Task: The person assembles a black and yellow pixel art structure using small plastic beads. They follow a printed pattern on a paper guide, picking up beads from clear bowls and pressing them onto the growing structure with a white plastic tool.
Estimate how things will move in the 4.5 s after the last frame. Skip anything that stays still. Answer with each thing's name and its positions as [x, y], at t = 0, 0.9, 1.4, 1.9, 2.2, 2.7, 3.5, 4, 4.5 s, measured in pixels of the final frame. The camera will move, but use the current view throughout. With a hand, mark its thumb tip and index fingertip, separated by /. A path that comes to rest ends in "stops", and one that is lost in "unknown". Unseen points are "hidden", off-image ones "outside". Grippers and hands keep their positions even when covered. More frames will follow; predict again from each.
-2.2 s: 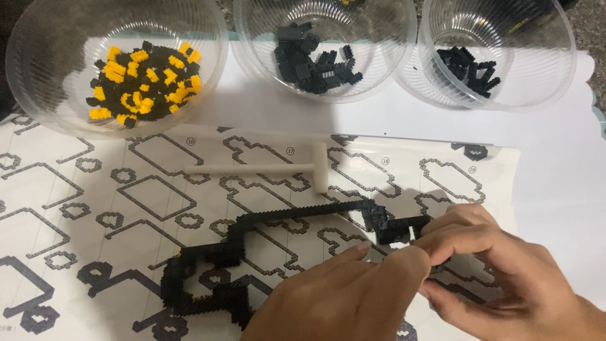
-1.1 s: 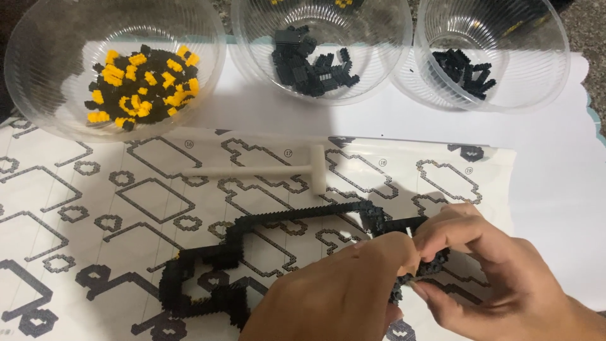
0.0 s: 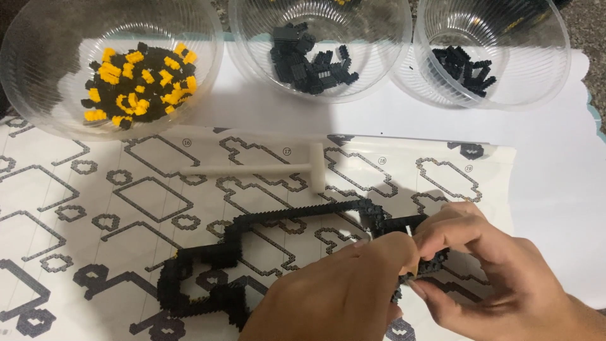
small white plastic mallet: [271, 169] [271, 169] [301, 178] [293, 175] [379, 253] [397, 287] [400, 284] [397, 282] [393, 281]
black brick frame structure: [282, 254] [291, 254] [317, 258] [309, 260] [324, 262] [333, 264] stops
left hand: [374, 294]/[407, 257] [459, 330]/[431, 252] [295, 192]/[292, 178] [275, 178]/[278, 161] [338, 262]/[356, 257] [353, 281]/[377, 277] [353, 280]/[379, 276] [352, 279]/[375, 277] [346, 276]/[370, 275]
right hand: [417, 285]/[421, 254] [422, 287]/[421, 255] [416, 294]/[418, 264] [411, 294]/[426, 264] [410, 290]/[424, 258] [412, 292]/[424, 235] [412, 292]/[422, 241] [413, 292]/[423, 248] [412, 292]/[417, 248]

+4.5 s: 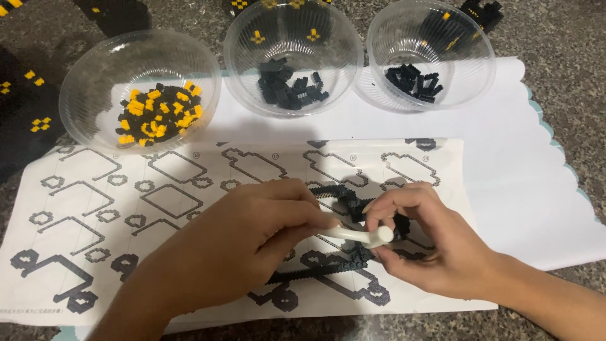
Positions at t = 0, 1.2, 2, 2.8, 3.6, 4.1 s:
small white plastic mallet: [352, 234] [314, 148] [324, 170] [357, 222] [290, 170] [284, 164]
left hand: [315, 229]/[334, 230] [278, 163]/[294, 148] [295, 184]/[301, 178] [336, 222]/[343, 220] [271, 175]/[274, 171] [287, 136]/[287, 96]
right hand: [378, 252]/[375, 215] [383, 254]/[380, 209] [441, 283]/[415, 278] [417, 283]/[432, 285] [405, 195]/[392, 196] [318, 69]/[300, 73]

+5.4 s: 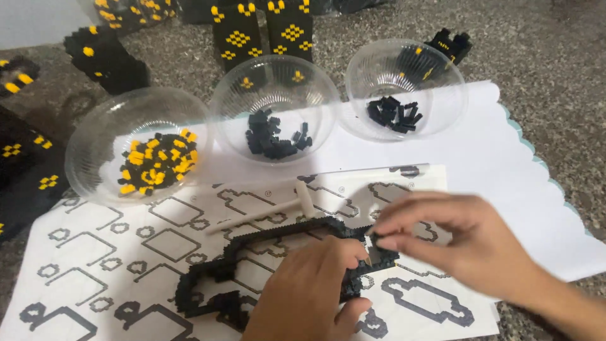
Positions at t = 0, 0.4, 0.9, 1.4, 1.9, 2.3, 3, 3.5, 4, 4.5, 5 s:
small black brick piece: [377, 240] [371, 263] [365, 268] [364, 270] [364, 270] [365, 270] hidden hidden hidden [368, 271] [363, 270]
left hand: [371, 299]/[360, 258] [362, 305]/[355, 258] [362, 301]/[358, 259] [361, 302]/[359, 262] [359, 308]/[360, 265] [360, 312]/[361, 268] [354, 310]/[360, 263] [363, 290]/[360, 262] [355, 261]/[359, 263] [351, 291]/[345, 261] [352, 288]/[347, 265]
right hand: [384, 247]/[371, 231] [374, 277]/[372, 251] [372, 278]/[369, 256] [372, 278]/[367, 255] [372, 279]/[368, 256] [371, 277]/[368, 257] [381, 281]/[373, 250] [385, 278]/[379, 255] [387, 281]/[390, 257] [387, 282]/[396, 257] [384, 285]/[392, 258]

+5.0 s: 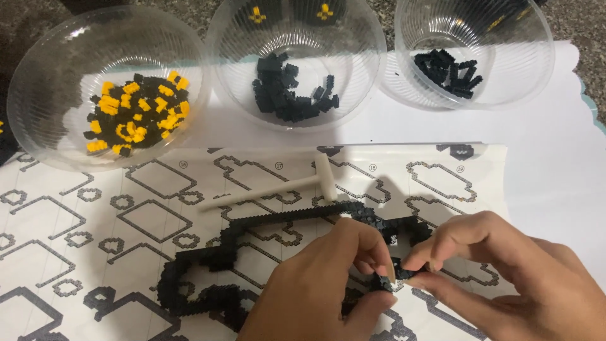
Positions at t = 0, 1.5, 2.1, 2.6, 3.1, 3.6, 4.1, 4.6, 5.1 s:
small black brick piece: [398, 274] [400, 274] [399, 276] [404, 276] [408, 275] [413, 275] [409, 277] [402, 276] [420, 275]
left hand: [385, 299]/[380, 269] [380, 302]/[380, 271] [380, 303]/[384, 272] [392, 286]/[389, 302] [381, 280]/[389, 302] [382, 277]/[385, 304] [381, 280]/[375, 303] [388, 306]/[386, 272] [412, 287]/[404, 257]
right hand: [418, 292]/[435, 261] [417, 294]/[430, 264] [419, 290]/[437, 271] [421, 292]/[447, 290] [443, 292]/[439, 292] [429, 292]/[429, 276] [423, 294]/[430, 271] [423, 293]/[436, 260] [430, 288]/[431, 254]

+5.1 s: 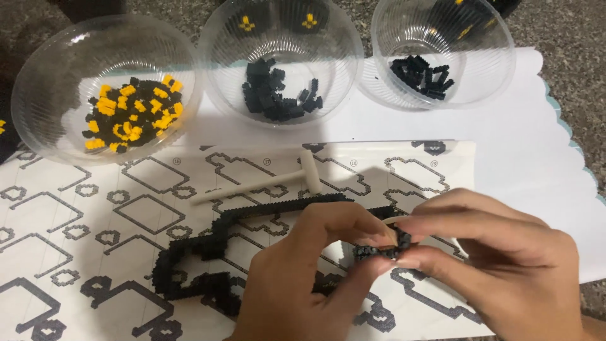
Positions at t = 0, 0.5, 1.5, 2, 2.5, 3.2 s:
left hand: [381, 256]/[374, 231] [376, 255]/[364, 234] [391, 248]/[358, 224] [392, 258]/[386, 226] [384, 243]/[365, 225] [351, 247]/[365, 237]

